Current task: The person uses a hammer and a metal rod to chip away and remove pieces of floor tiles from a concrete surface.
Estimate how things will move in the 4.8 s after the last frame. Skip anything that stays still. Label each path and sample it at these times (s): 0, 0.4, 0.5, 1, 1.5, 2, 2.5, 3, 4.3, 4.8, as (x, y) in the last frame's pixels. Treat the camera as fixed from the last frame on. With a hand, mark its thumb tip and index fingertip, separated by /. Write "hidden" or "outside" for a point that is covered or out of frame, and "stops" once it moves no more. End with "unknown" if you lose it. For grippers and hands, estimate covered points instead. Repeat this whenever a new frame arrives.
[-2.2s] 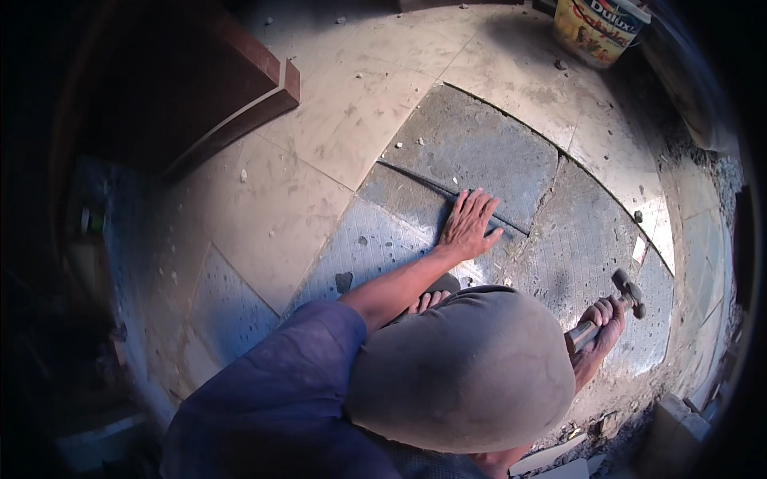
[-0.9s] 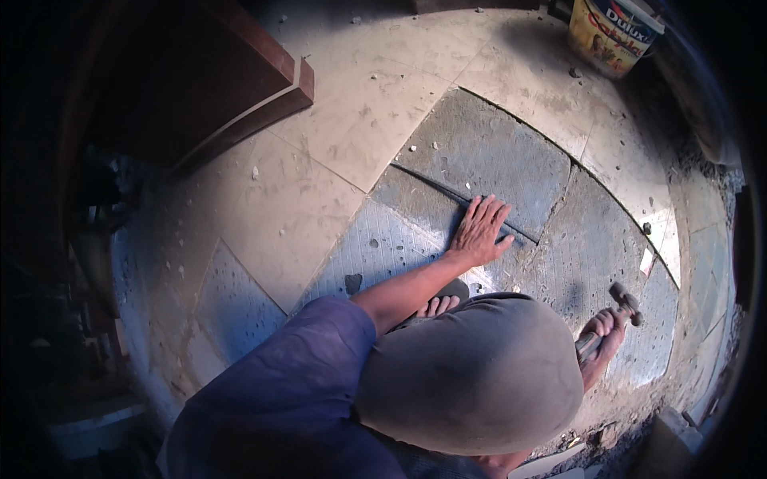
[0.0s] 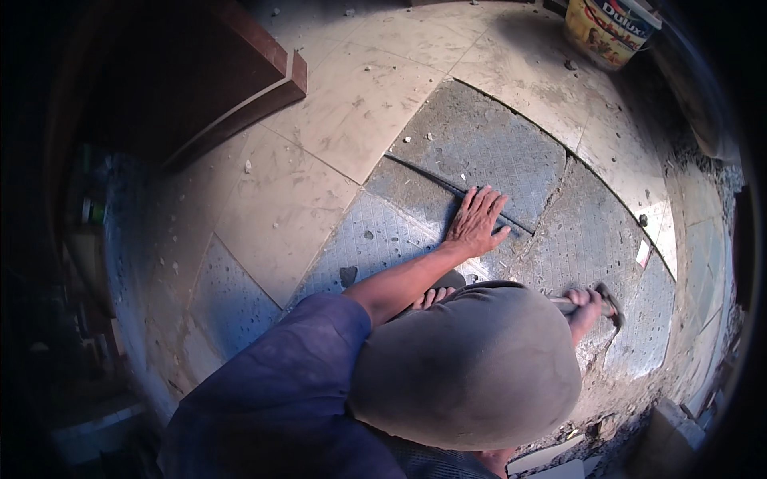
ball-peen hammer with black and orange handle: (592, 307) (591, 290) (594, 302) (582, 313) (583, 310) (550, 274) (545, 274) (585, 306) (591, 311) (607, 320)
left hand: (506, 229)/(503, 195) (509, 230)/(506, 203) (510, 228)/(506, 208) (510, 230)/(503, 214) (506, 229)/(501, 214) (500, 226)/(500, 197) stops
right hand: (586, 286)/(587, 294) (586, 284)/(587, 294) (595, 291)/(595, 303) (589, 298)/(589, 308) (585, 292)/(586, 301) (546, 271)/(550, 281) (541, 275)/(544, 283) (584, 288)/(583, 304) (589, 292)/(589, 302) (610, 300)/(608, 314)

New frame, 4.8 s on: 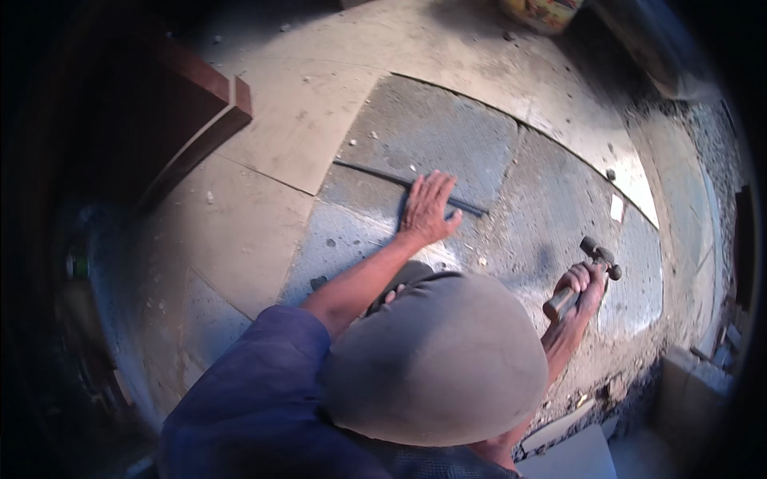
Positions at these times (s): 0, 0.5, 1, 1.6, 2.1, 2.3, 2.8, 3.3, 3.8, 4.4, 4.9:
ball-peen hammer with black and orange handle: (584, 278) (519, 252) (501, 240) (545, 264) (564, 251) (564, 273) (560, 268) (516, 238) (544, 268) (544, 255) (512, 241)
long pointed metal rod: (411, 184) (409, 188) (406, 186) (402, 186) (405, 184) (407, 185) (406, 184) (403, 186) (409, 187) (377, 157) (380, 189)
left hand: (453, 211)/(446, 176) (442, 205)/(438, 172) (444, 203)/(437, 170) (442, 204)/(435, 171) (432, 197)/(425, 168) (433, 197)/(428, 169) (433, 196)/(425, 166) (450, 209)/(446, 186) (478, 220)/(464, 203) (453, 172)/(444, 157) (455, 229)/(456, 213)
right hand: (582, 257)/(584, 271) (513, 247)/(521, 258) (503, 243)/(511, 254) (535, 249)/(538, 257) (556, 237)/(558, 245) (555, 251)/(558, 261) (559, 251)/(563, 266) (506, 239)/(514, 249) (536, 255)/(541, 268) (537, 245)/(534, 249) (509, 257)/(519, 258)

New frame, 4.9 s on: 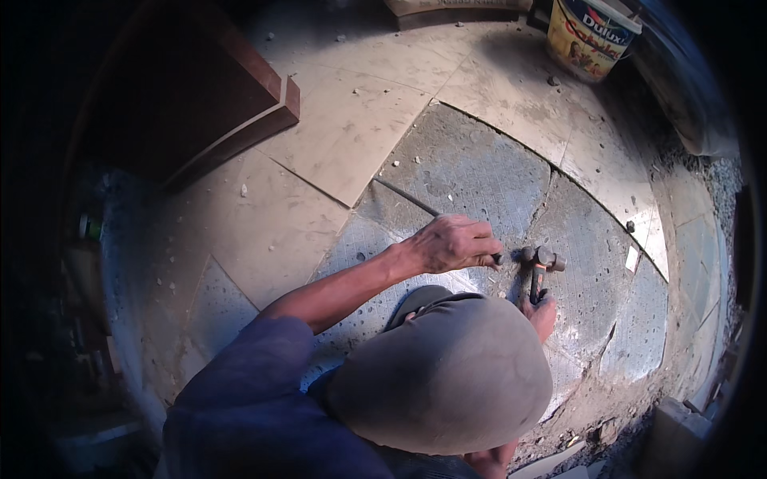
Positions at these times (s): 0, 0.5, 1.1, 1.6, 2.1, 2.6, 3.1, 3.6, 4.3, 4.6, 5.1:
long pointed metal rod: (431, 213) (523, 175) (530, 224) (542, 224) (527, 227) (489, 233) (460, 246) stops
left hand: (490, 262)/(494, 248) (545, 157)/(538, 139) (367, 196)/(365, 158) (364, 189)/(382, 148) (355, 193)/(344, 202) (370, 219)/(354, 207) (318, 286)/(299, 266) (320, 288)/(301, 267) (320, 287)/(300, 266) (320, 287)/(299, 267) (318, 288)/(294, 269)
right hand: (529, 297)/(539, 299) (469, 219)/(491, 193) (516, 237)/(509, 253) (525, 243)/(518, 258) (516, 244)/(511, 257) (489, 248)/(495, 253) (388, 201)/(404, 197) (346, 177)/(358, 191) (355, 182)/(367, 185) stops

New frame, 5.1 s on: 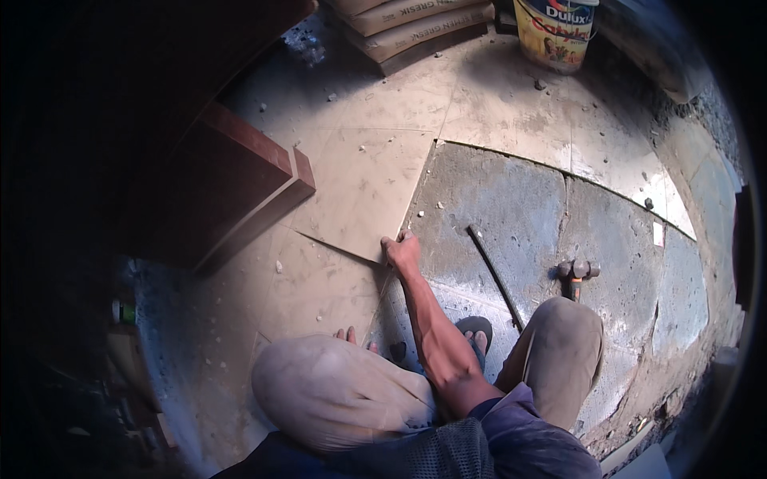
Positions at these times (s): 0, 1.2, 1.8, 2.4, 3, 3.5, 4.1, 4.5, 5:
square beige floor tile: (364, 195) (364, 180) (355, 170) (353, 177) (337, 155) (362, 147) (444, 156) (476, 169) (710, 285)
left hand: (371, 346)/(345, 333) (192, 366)/(127, 364) unknown
right hand: (384, 235)/(393, 235) (375, 236)/(384, 237) (362, 231)/(370, 229) (357, 222)/(361, 217) (324, 202)/(328, 199) (378, 153)/(380, 159) (431, 163)/(435, 167) (461, 129)/(460, 134) (727, 243)/(718, 236)

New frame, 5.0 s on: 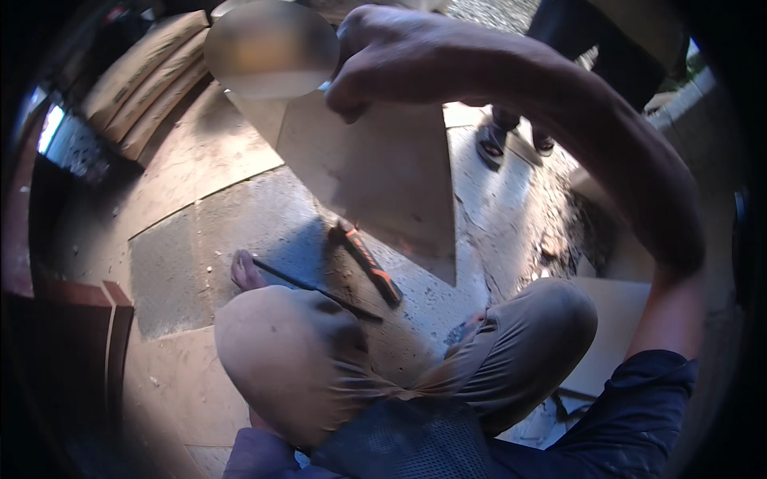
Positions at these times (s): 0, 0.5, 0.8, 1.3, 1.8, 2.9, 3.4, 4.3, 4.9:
square beige floor tile: (372, 162) (528, 196) (549, 202) (519, 173) (508, 157) (635, 272) (631, 318) (616, 331) (616, 331)
left hand: (240, 252)/(230, 253) (283, 210)/(274, 208) (280, 204)/(268, 201) (446, 125)/(445, 73) (446, 94)/(442, 83) (264, 173)/(256, 167) (269, 169)/(260, 162) (270, 248)/(259, 239) (258, 297)/(246, 299)
right hand: (360, 117)/(363, 120) (559, 179)/(572, 182) (552, 187)/(563, 186) (520, 131)/(495, 111) (490, 124)/(477, 118) (659, 292)/(660, 285) (654, 338)/(655, 336) (621, 322)/(625, 318) (512, 249)/(514, 237)

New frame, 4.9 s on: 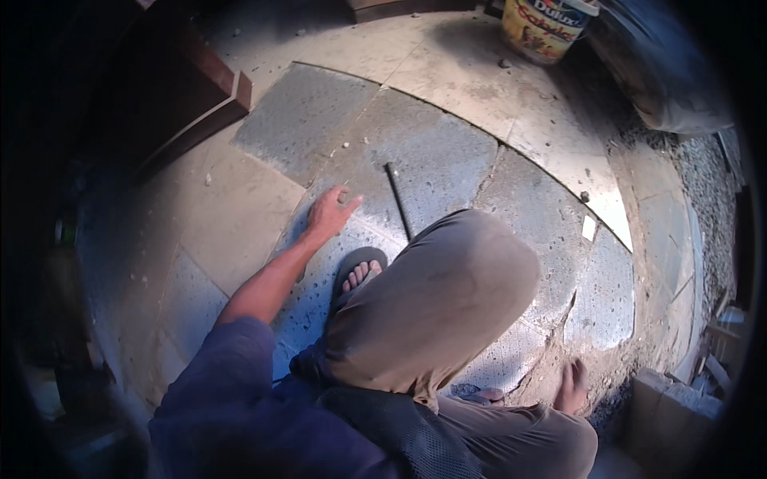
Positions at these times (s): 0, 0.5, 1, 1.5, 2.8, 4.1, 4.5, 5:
ball-peen hammer with black and orange handle: (485, 262) (487, 254) (592, 254) (595, 321) (604, 397) (609, 406) (607, 395) (609, 403)
long pointed metal rod: (401, 212) (403, 241) (485, 110) (638, 241) (619, 318) stops
left hand: (360, 200)/(347, 192) (391, 171)/(387, 173) (539, 56)/(507, 80) (639, 310)/(631, 285) (608, 372)/(608, 360) (613, 363)/(611, 354) stops
right hand: (566, 367)/(575, 360) (478, 268)/(492, 259) (579, 245)/(579, 251) (594, 313)/(587, 313) (599, 401)/(589, 397) (603, 408)/(592, 404) (602, 392)/(590, 390) (602, 398)/(589, 400)

